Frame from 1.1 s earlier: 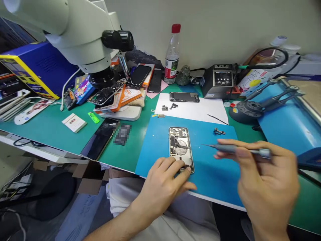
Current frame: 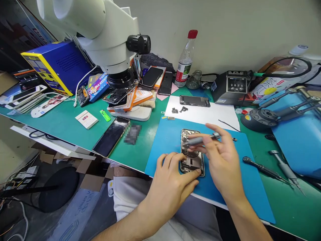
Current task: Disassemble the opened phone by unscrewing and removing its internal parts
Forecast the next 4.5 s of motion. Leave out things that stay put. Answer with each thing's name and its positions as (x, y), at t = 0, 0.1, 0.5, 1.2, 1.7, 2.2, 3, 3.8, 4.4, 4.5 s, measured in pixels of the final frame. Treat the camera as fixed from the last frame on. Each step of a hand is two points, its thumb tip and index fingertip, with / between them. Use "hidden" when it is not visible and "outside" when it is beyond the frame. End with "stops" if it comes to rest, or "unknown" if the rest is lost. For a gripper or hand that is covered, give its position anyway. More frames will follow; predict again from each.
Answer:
gray precision screwdriver: (200, 140) (212, 148) (219, 163) (217, 162) (215, 160) (214, 159) (223, 158) (195, 154) (200, 156) (200, 156)
left hand: (197, 179)/(201, 169) (195, 177)/(200, 169) (197, 178)/(200, 171) (198, 178)/(200, 173) (198, 178)/(200, 173) (197, 176)/(200, 173) (198, 178)/(199, 171) (196, 177)/(196, 175) (198, 178)/(199, 170) (198, 178)/(199, 170)
right hand: (204, 134)/(204, 126) (220, 138)/(217, 131) (212, 158)/(212, 142) (209, 158)/(211, 143) (209, 157)/(212, 142) (210, 157)/(212, 142) (211, 160)/(239, 142) (193, 164)/(203, 146) (207, 165)/(225, 147) (207, 164)/(219, 145)

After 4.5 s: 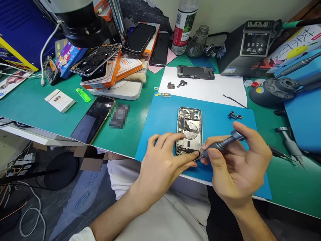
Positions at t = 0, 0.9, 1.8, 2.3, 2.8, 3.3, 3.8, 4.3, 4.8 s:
gray precision screwdriver: (221, 145) (234, 145) (204, 142) (199, 143) (201, 147) (201, 138) (226, 148) (223, 145) (220, 144)
right hand: (210, 147)/(233, 122) (209, 146)/(259, 122) (188, 147)/(206, 129) (198, 145)/(210, 132) (199, 146)/(210, 135) (192, 146)/(211, 129) (216, 149)/(247, 127) (212, 145)/(240, 123) (214, 145)/(236, 122)

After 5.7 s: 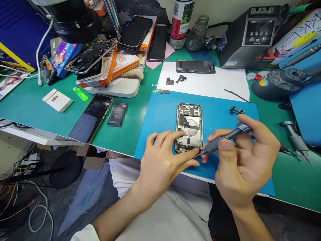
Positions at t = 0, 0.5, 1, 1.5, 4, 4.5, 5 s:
opened phone chassis: (189, 129) (189, 129) (189, 129) (190, 130) (191, 128) (190, 125) (195, 126)
gray precision screwdriver: (223, 139) (220, 140) (232, 141) (230, 143) hidden (185, 112) (223, 126)
left hand: (200, 161)/(198, 150) (199, 159)/(198, 149) (199, 160)/(198, 149) (187, 152)/(199, 150) (198, 152)/(202, 148) (194, 154)/(199, 150) (204, 135)/(203, 126)
right hand: (218, 139)/(242, 115) (215, 140)/(237, 116) (224, 141)/(262, 115) (213, 142)/(241, 121) unknown

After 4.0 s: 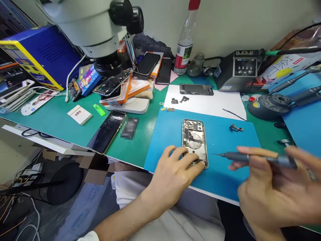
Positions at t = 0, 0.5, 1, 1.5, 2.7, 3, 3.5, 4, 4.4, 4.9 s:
gray precision screwdriver: hidden (189, 130) (221, 143) (222, 144) (217, 145) (217, 145) (215, 147) (227, 158) (216, 154) (211, 158)
left hand: (202, 165)/(206, 162) (198, 167)/(202, 164) (205, 150)/(204, 142) (205, 150)/(202, 144) (200, 150)/(205, 146) (200, 151)/(208, 146) (201, 152)/(208, 147) (199, 164)/(199, 155) (198, 163)/(197, 156) (197, 162)/(196, 156)

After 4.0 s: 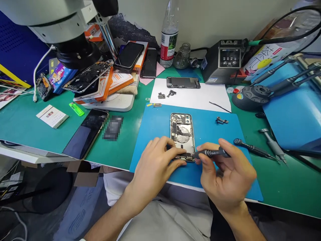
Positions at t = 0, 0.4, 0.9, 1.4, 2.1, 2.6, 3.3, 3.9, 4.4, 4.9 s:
opened phone chassis: (183, 137) (182, 137) (181, 137) (181, 137) (184, 136) (184, 137) (186, 146) (188, 135) (189, 133) (189, 133)
gray precision screwdriver: (211, 153) (201, 150) (195, 154) (194, 154) (203, 156) (240, 142) (208, 116) (176, 112) (220, 122) (221, 132)
left hand: (185, 160)/(185, 151) (185, 159)/(184, 152) (184, 158)/(182, 152) (184, 158)/(182, 152) (183, 158)/(186, 155) (198, 172)/(197, 157) (193, 179)/(200, 173) (193, 160)/(198, 155) (181, 135)/(183, 135) (202, 142)/(196, 135)
right hand: (199, 153)/(214, 138) (193, 151)/(204, 133) (197, 154)/(205, 142) (197, 154)/(204, 145) (198, 155)/(204, 146) (238, 143)/(254, 120) (206, 116)/(201, 113) (172, 110)/(166, 109) (229, 111)/(229, 103) (223, 130)/(230, 114)

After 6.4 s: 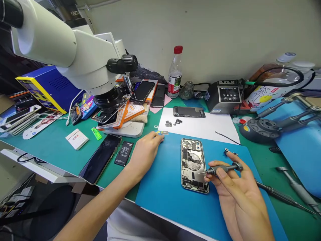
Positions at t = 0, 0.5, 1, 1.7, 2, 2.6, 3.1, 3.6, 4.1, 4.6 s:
opened phone chassis: (194, 165) (194, 165) (194, 165) (204, 185) (201, 184) stops
gray precision screwdriver: (221, 169) (223, 168) (283, 194) (281, 184) (249, 139) (245, 144) stops
left hand: (160, 139)/(165, 139) (156, 133)/(160, 135) (210, 186)/(197, 150) (184, 198)/(211, 175) (161, 121)/(164, 122) (169, 125)/(167, 123) (167, 120)/(167, 124) (173, 125)/(171, 118) (172, 123)/(170, 118) (169, 122)/(166, 119)
right hand: (217, 163)/(225, 150) (221, 162)/(228, 150) (288, 182)/(291, 169) (284, 173)/(291, 160) (245, 133)/(255, 121) (238, 138)/(250, 126) (238, 138)/(251, 126) (241, 136)/(253, 126) stops

